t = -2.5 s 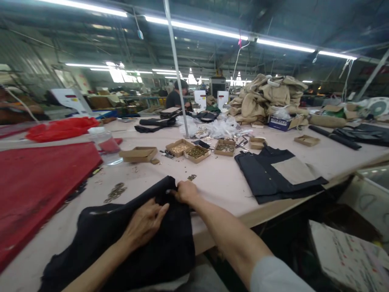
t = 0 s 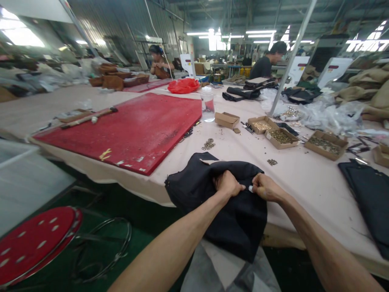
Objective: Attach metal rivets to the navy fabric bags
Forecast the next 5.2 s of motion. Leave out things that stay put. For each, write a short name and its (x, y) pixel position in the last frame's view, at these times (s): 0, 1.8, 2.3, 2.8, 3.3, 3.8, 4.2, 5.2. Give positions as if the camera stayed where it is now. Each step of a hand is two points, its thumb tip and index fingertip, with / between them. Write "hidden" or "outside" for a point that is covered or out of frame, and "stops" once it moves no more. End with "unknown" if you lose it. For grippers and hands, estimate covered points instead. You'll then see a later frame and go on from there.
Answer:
navy fabric bag: (224, 206) (222, 202) (222, 208) (222, 207) (221, 208) (219, 204) (215, 197) (215, 206)
left hand: (246, 188)/(236, 187) (244, 189)/(234, 185) (242, 191)/(236, 189) (240, 191)/(235, 189) (237, 191)/(234, 191) (233, 187)/(235, 187) (226, 193)/(232, 188) (229, 193)/(232, 187)

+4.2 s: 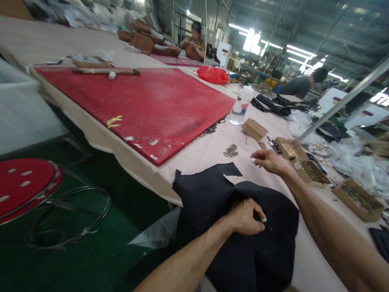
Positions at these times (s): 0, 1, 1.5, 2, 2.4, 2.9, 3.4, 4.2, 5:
navy fabric bag: (243, 225) (246, 241) (254, 259) (256, 257) (251, 253) (257, 270) (256, 264) (257, 267) (257, 264)
small metal buckle: hidden (271, 162) (281, 233) (282, 229) (276, 226) (281, 230) (286, 235) (291, 240) (287, 233)
left hand: (262, 228)/(267, 222) (271, 233)/(272, 224) (286, 240)/(280, 230) (283, 232)/(280, 229) (278, 221)/(278, 222) (280, 229)/(278, 224) (281, 232)/(280, 228) (291, 241)/(289, 238) (289, 239)/(281, 236)
right hand: (255, 162)/(253, 159) (272, 169)/(273, 168) (283, 241)/(282, 238) (285, 237)/(279, 236) (279, 236)/(275, 227) (290, 245)/(287, 240) (295, 248)/(289, 241) (297, 246)/(293, 231) (295, 246)/(289, 234)

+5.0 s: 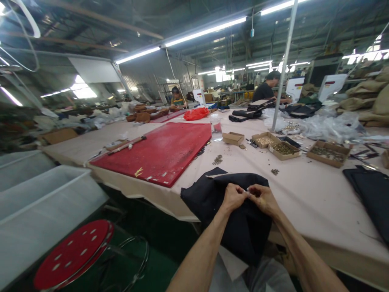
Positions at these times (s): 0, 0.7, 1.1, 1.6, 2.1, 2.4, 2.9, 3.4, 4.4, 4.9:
left hand: (247, 194)/(246, 196) (245, 195)/(245, 195) (246, 198)/(246, 197) (249, 197)/(248, 198) (248, 195)/(247, 196) (247, 196)/(247, 197) (248, 198)/(248, 198) (249, 197)/(249, 198) (249, 196)/(247, 192) (243, 190)/(241, 189)
right hand: (249, 195)/(248, 192) (251, 197)/(250, 192) (253, 196)/(252, 192) (261, 199)/(260, 195) (257, 198)/(255, 195) (255, 199)/(253, 195) (252, 203)/(249, 199) (251, 197)/(249, 199) (248, 194)/(250, 193) (247, 197)/(245, 193)

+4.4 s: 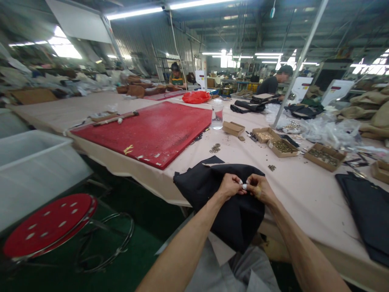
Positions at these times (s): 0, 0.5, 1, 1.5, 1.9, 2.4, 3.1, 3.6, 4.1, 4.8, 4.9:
left hand: (246, 188)/(244, 184) (239, 182)/(237, 181) (236, 186)/(236, 183) (237, 187)/(234, 184) (236, 183)/(234, 181) (234, 183)/(234, 181) (235, 186)/(235, 186) (235, 187)/(235, 187) (234, 186)/(234, 186) stops
right hand: (245, 186)/(248, 185) (244, 189)/(242, 185) (244, 191)/(242, 186) (244, 188)/(243, 186) (258, 183)/(253, 178) (276, 167)/(275, 166) (273, 167)/(274, 169) (241, 186)/(239, 186) stops

